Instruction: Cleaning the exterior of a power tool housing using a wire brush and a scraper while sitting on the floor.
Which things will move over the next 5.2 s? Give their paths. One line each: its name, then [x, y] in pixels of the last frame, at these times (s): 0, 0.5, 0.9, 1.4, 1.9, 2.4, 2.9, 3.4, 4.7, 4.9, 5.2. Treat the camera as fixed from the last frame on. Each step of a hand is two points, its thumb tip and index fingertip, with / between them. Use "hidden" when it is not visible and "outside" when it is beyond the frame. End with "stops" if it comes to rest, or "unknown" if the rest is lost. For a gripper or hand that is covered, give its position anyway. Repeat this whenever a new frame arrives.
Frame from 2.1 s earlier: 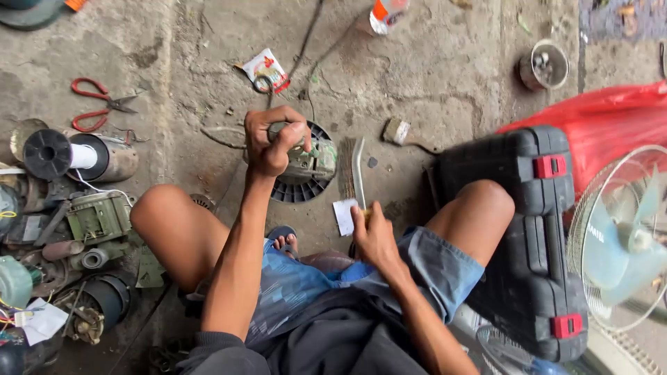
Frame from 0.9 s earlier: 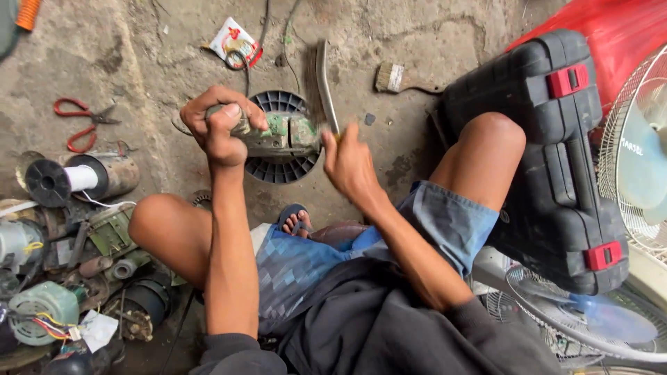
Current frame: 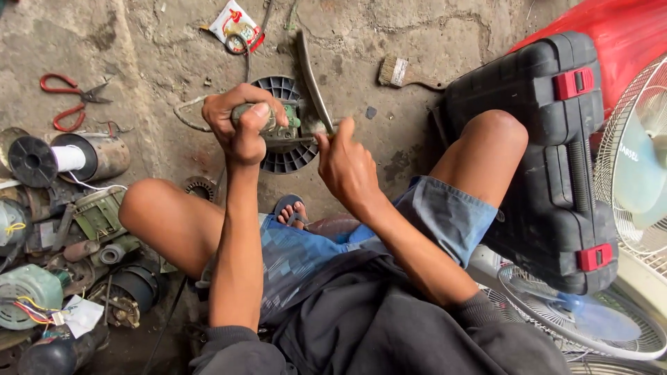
green power drill: [281, 125] [282, 124] [283, 119] [286, 120] [289, 122] [287, 126] [284, 126] [289, 116] [294, 116] [286, 120] [293, 114]
wire brush with yellow handle: [320, 104] [319, 126] [316, 117] [321, 138] [324, 157] [325, 170] [327, 163] [317, 141] [327, 92] [334, 142] [334, 91]
left hand: [268, 104]/[277, 116] [264, 109]/[274, 118] [262, 105]/[270, 113] [266, 110]/[274, 119] [263, 109]/[272, 121] [262, 109]/[271, 119] [258, 110]/[273, 111] [253, 103]/[269, 102] [266, 106]/[284, 107] stops
right hand: [317, 134]/[340, 140] [316, 158]/[336, 163] [310, 147]/[328, 153] [319, 167]/[330, 179] [319, 187]/[337, 191] [324, 199]/[342, 201] [330, 196]/[345, 195] [320, 178]/[341, 180] [322, 114]/[345, 118] [338, 174]/[361, 175] [331, 116]/[354, 120]

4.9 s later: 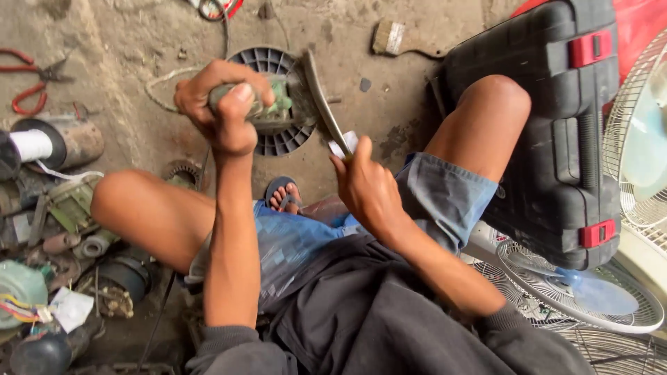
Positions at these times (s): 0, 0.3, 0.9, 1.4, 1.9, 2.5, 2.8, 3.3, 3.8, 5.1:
green power drill: [271, 106] [279, 99] [277, 104] [274, 104] [295, 83] [301, 88] [295, 87] [287, 84] [278, 90] [304, 101]
wire brush with yellow handle: [329, 123] [327, 63] [341, 112] [338, 104] [332, 84] [328, 103] [319, 40] [309, 52] [301, 71] [342, 92]
left hand: [240, 91]/[263, 89] [244, 90]/[267, 86] [252, 99]/[263, 106] [237, 89]/[250, 95] [298, 83]/[285, 75] [305, 101]/[291, 104] [295, 100]/[283, 103] [272, 96]/[264, 81] [265, 85]/[247, 84] [294, 112]/[293, 105]
right hand: [334, 158]/[360, 159] [324, 92]/[351, 96] [337, 143]/[356, 144] [333, 140]/[351, 142] [330, 124]/[348, 121] [329, 146]/[346, 137] [315, 77]/[331, 76] [310, 92]/[335, 66] [298, 109]/[315, 88] [342, 129]/[365, 108]

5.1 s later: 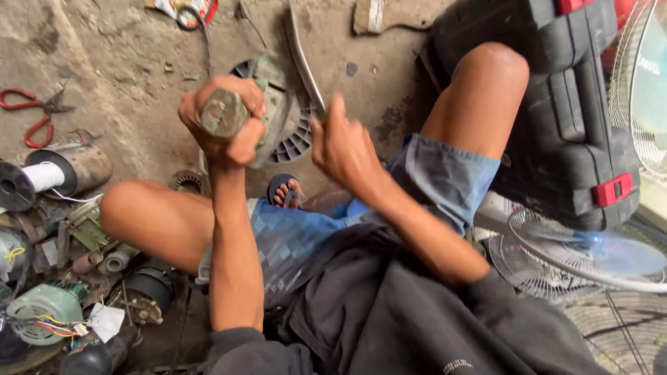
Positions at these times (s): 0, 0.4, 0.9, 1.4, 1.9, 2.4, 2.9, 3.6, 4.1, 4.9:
green power drill: [263, 104] [263, 106] [260, 102] [261, 102] [254, 95] [263, 96] [270, 93] [276, 95] [279, 95] [279, 118]
wire brush with yellow handle: [311, 85] [311, 141] [311, 131] [310, 117] [305, 93] [307, 81] [320, 74] [304, 29] [313, 41] [333, 89]
left hand: [256, 116]/[251, 110] [258, 114]/[253, 112] [255, 117]/[253, 116] [260, 118]/[254, 121] [249, 118]/[247, 112] [262, 121]/[262, 115] [271, 119]/[268, 121] [262, 123]/[259, 121] [262, 124]/[263, 119] [270, 140]/[269, 141]
right hand: [317, 124]/[337, 99] [317, 179]/[333, 176] [312, 169]/[333, 161] [314, 156]/[333, 148] [311, 133]/[334, 111] [314, 122]/[333, 112] [323, 113]/[341, 108] [304, 68]/[322, 63] [324, 73]/[337, 77] [344, 116]/[373, 119]

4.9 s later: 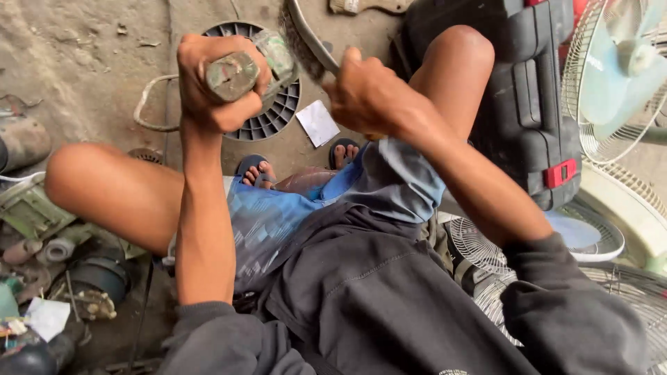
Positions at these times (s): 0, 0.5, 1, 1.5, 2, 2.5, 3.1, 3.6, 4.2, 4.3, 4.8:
green power drill: [267, 69] [265, 76] [260, 71] [263, 66] [264, 49] [278, 62] [244, 48] [243, 64] [237, 70] [234, 72] [229, 78]
wire brush with yellow handle: [319, 54] [320, 68] [322, 64] [334, 31] [350, 40] [395, 53] [289, 35] [306, 54] [283, 62] [289, 75] [302, 78]
left hand: [257, 93]/[256, 92] [258, 101]/[259, 101] [252, 100]/[252, 97] [261, 97]/[249, 78] [232, 23]/[209, 37] [273, 55]/[252, 66] [242, 52]/[235, 43] [219, 37]/[217, 31] [253, 59]/[237, 58] [258, 63]/[245, 61] [270, 79]/[256, 76]
right hand: [329, 82]/[357, 87] [333, 97]/[360, 101] [339, 91]/[370, 95] [348, 69]/[365, 65] [368, 70]/[359, 55] [368, 40]/[389, 37] [272, 114]/[300, 109] [355, 157]/[358, 151] [330, 149]/[314, 115] [337, 148]/[326, 127] [328, 119]/[322, 99]

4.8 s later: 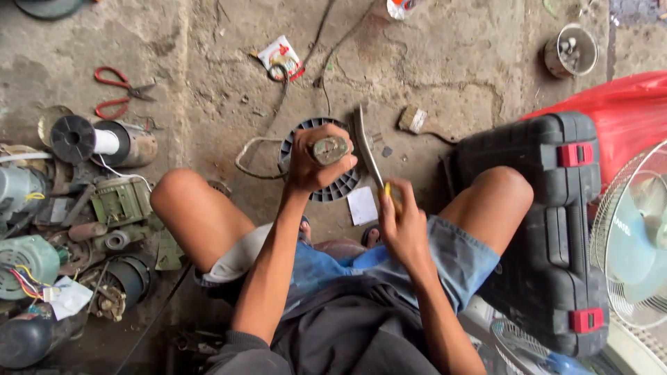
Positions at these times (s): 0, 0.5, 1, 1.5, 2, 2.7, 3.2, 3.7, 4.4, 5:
green power drill: [328, 150] [343, 155] [344, 155] [346, 154] [348, 153] [351, 149] [357, 148] [349, 154] [343, 154] [358, 149]
wire brush with yellow handle: [372, 165] [416, 147] [365, 151] [349, 114] [385, 178] [331, 130] [329, 132] [326, 131] [427, 170] [383, 168]
left hand: [357, 159]/[348, 154] [354, 175]/[332, 142] [354, 156]/[340, 144] [350, 160]/[341, 140] [353, 156]/[343, 140] [354, 159]/[344, 142] [352, 156]/[348, 139] [351, 166]/[344, 143] [326, 173]/[315, 151] [331, 171]/[315, 142]
right hand: [382, 200]/[381, 184] [429, 195]/[429, 167] [409, 212]/[387, 172] [383, 168]/[374, 124] [432, 238]/[416, 194] [376, 190]/[361, 146] [374, 191]/[359, 144] [374, 190]/[358, 147] [436, 212]/[438, 179] [389, 203]/[390, 176]

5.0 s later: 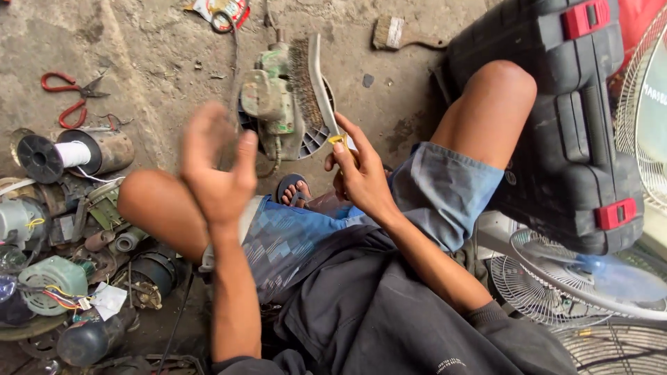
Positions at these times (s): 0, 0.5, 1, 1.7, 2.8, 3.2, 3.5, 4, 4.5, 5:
green power drill: [273, 96] [267, 85] [251, 87] [247, 85] [251, 84] [248, 83] [250, 85] [239, 85] [244, 84] [249, 75]
wire brush with yellow handle: [324, 106] [320, 152] [299, 133] [282, 82] [301, 151] [296, 120] [281, 72] [276, 76] [287, 121] [295, 144]
left hand: [250, 132]/[215, 103] [249, 55]/[260, 85] [231, 94]/[238, 105] [221, 97]/[225, 99] [229, 108]/[240, 109] [231, 107]/[238, 111] [226, 108]/[239, 109] [201, 88]/[213, 92] [214, 101]/[223, 105] [219, 100]/[230, 105]
right hand: [341, 147]/[337, 113] [333, 194]/[332, 167] [312, 173]/[319, 160] [291, 109]/[296, 95] [310, 180]/[318, 165] [306, 161]/[310, 137] [283, 93]/[293, 74] [281, 103]/[290, 84] [294, 162]/[302, 136] [301, 184]/[310, 172]

